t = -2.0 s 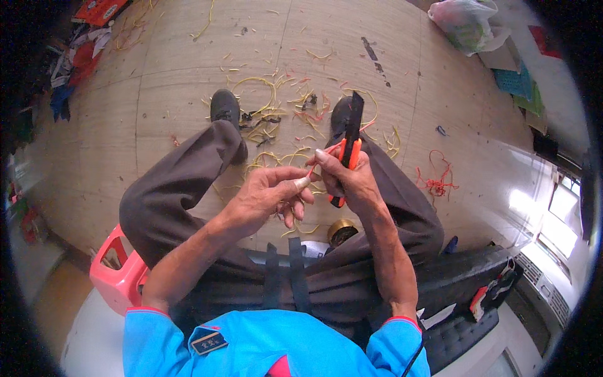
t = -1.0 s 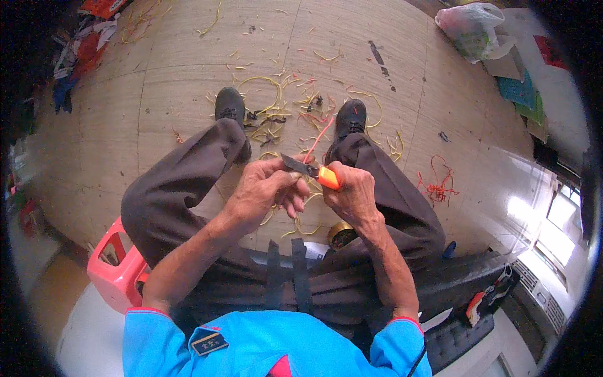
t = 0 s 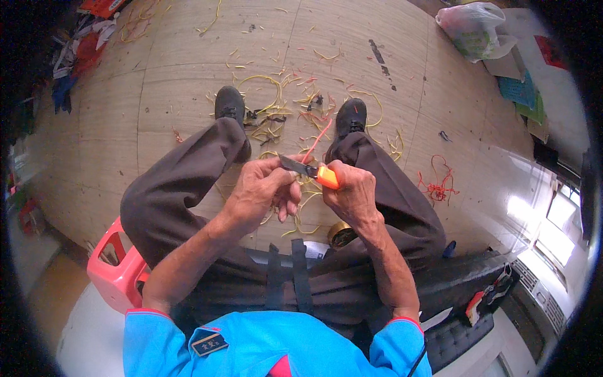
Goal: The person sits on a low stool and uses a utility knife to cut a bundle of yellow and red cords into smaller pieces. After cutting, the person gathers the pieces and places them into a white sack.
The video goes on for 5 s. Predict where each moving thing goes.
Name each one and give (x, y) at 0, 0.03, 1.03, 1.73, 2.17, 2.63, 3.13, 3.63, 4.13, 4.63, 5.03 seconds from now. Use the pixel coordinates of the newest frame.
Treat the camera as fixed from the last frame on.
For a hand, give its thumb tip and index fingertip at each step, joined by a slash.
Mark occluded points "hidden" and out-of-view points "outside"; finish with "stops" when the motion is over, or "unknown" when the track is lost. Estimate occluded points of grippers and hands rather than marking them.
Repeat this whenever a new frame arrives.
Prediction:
orange and black utility knife: (322, 175) (322, 175) (330, 172) (321, 174) (323, 168) (348, 150) (361, 147) (363, 149) (324, 175) (324, 172) (324, 168)
thin red wire: (303, 162) (303, 162) (291, 164) (295, 169) (289, 171) (295, 174) (307, 174) (314, 171) (301, 163) (295, 167) (289, 167)
left hand: (292, 174)/(307, 160) (292, 174)/(307, 160) (285, 166)/(304, 152) (287, 167)/(307, 156) (287, 169)/(306, 164) (284, 176)/(307, 161) (287, 177)/(314, 167) (305, 180)/(319, 173) (295, 169)/(309, 159) (289, 169)/(304, 158) (286, 169)/(300, 172)
right hand: (324, 173)/(331, 175) (324, 173)/(332, 175) (325, 171)/(333, 173) (321, 171)/(328, 173) (321, 159)/(332, 168) (340, 153)/(347, 157) (339, 143)/(324, 149) (336, 148)/(335, 159) (324, 178)/(330, 175) (324, 166)/(335, 173) (322, 158)/(335, 169)

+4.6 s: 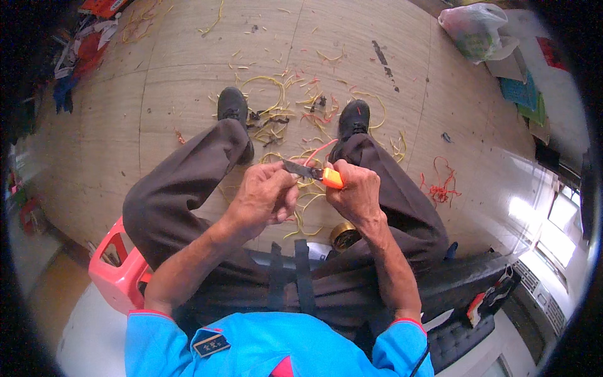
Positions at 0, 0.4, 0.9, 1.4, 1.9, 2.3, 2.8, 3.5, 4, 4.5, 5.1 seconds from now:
orange and black utility knife: (327, 176) (327, 173) (351, 155) (362, 157) (337, 175) (324, 179) (323, 178) (329, 170) (327, 166) (349, 151) (358, 153)
thin red wire: (299, 172) (293, 173) (293, 171) (322, 172) (308, 170) (301, 168) (298, 169) (293, 171) (289, 168) (293, 166) (320, 177)
left hand: (293, 175)/(308, 163) (290, 175)/(304, 178) (284, 179)/(307, 162) (308, 181)/(322, 174) (301, 174)/(314, 172) (294, 174)/(306, 161) (289, 176)/(305, 163) (284, 170)/(299, 170) (282, 172)/(295, 163) (286, 170)/(296, 153) (312, 178)/(323, 182)
right hand: (327, 170)/(338, 177) (325, 162)/(339, 173) (327, 155)/(326, 164) (334, 156)/(325, 164) (324, 179)/(333, 182) (326, 183)/(333, 182) (325, 175)/(335, 179) (326, 165)/(337, 172) (329, 169)/(333, 169) (336, 152)/(336, 156) (332, 153)/(326, 164)

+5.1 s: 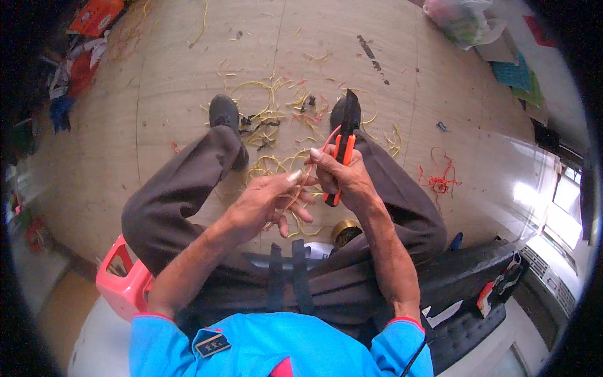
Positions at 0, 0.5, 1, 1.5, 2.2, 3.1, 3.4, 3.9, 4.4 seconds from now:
orange and black utility knife: (343, 149) (332, 163) (312, 177) (311, 177) (312, 173) (348, 148) (346, 151) (342, 154) (311, 178)
thin red wire: (306, 176) (295, 173) (287, 169) (286, 169) (285, 171) (286, 170) (296, 179) (299, 177) (284, 172)
left hand: (297, 177)/(311, 181) (290, 176)/(302, 174) (280, 174)/(293, 162) (279, 174)/(292, 162) (276, 175)/(291, 161) (269, 174)/(291, 159) (281, 180)/(301, 170) (293, 182)/(305, 179) (278, 172)/(292, 168)
right hand: (316, 151)/(312, 162) (312, 165)/(320, 167) (314, 179)/(322, 177) (313, 178)/(322, 178) (311, 167)/(324, 172) (327, 148)/(322, 159) (322, 148)/(309, 157) (315, 153)/(314, 166) (315, 181)/(319, 178)

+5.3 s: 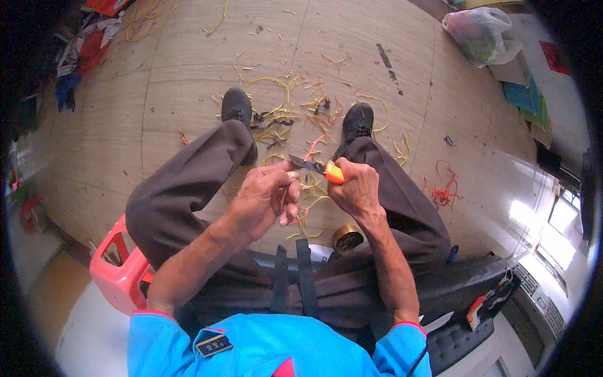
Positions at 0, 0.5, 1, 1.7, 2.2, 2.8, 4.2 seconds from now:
orange and black utility knife: (330, 172) (329, 169) (355, 156) (351, 159) (326, 180) (327, 177) (360, 160)
thin red wire: (297, 174) (294, 172) (311, 186) (311, 181) (301, 179) (298, 180) (311, 196)
left hand: (290, 176)/(309, 166) (285, 176)/(293, 159) (299, 190)/(321, 175) (309, 180)/(319, 176) (299, 176)/(310, 163) (296, 175)/(309, 163) (313, 184)/(324, 181)
right hand: (332, 172)/(339, 174) (332, 173)/(334, 172) (335, 153)/(323, 164) (330, 161)/(330, 171) (327, 183)/(333, 182) (329, 173)/(338, 179) (335, 160)/(330, 171)

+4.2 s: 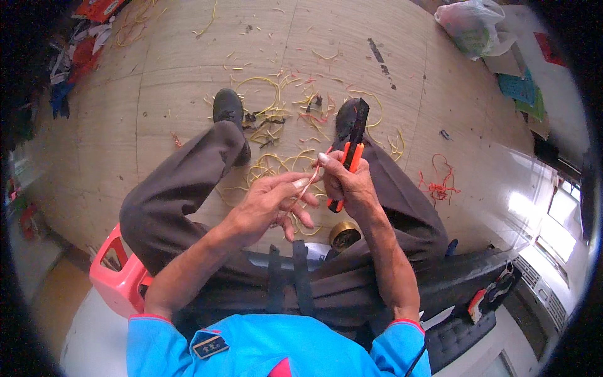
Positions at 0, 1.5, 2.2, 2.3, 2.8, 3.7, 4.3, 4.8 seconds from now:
orange and black utility knife: (351, 156) (319, 171) (351, 145) (345, 151) (350, 155) (316, 175) (322, 166) (340, 153)
thin red wire: (301, 193) (285, 179) (286, 178) (295, 183) (301, 187) (285, 180) (281, 175) (297, 187)
left hand: (301, 182)/(314, 178) (284, 175)/(295, 174) (280, 179)/(299, 165) (283, 181)/(302, 168) (299, 181)/(312, 176) (284, 173)/(297, 166) (281, 176)/(296, 163) (286, 184)/(308, 174)
right hand: (324, 157)/(320, 167) (318, 170)/(326, 167) (328, 146)/(321, 159) (326, 147)/(316, 161) (323, 154)/(324, 168) (319, 180)/(326, 177) (323, 163)/(330, 169) (320, 151)/(309, 166)

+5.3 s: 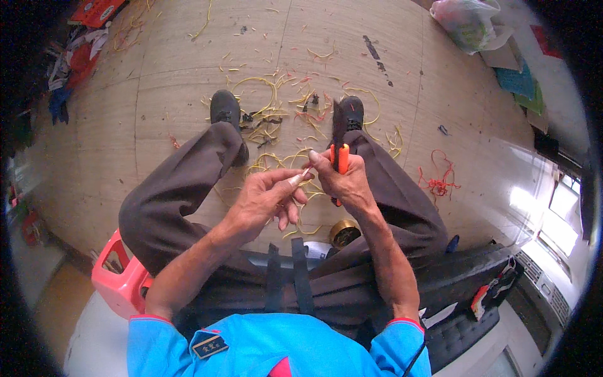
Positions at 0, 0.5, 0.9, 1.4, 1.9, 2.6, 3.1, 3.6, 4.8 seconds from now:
orange and black utility knife: (339, 154) (314, 172) (317, 169) (346, 149) (314, 167) (319, 165) (342, 150) (316, 167) (316, 165)
thin red wire: (293, 187) (279, 179) (279, 177) (282, 179) (279, 175) stops
left hand: (295, 179)/(307, 175) (281, 169)/(295, 165) (281, 171)/(295, 166) (277, 174)/(295, 160) (277, 172)/(293, 158) (279, 171)/(295, 161) (273, 171)/(292, 152) (268, 160)/(291, 158) (279, 165)/(294, 157)
right hand: (312, 157)/(312, 169) (315, 176)/(321, 173) (315, 166)/(325, 170) (335, 152)/(340, 157) (312, 169)/(318, 168) (316, 161)/(325, 166) (332, 154)/(334, 155) (311, 172)/(316, 168) (314, 171)/(320, 165)

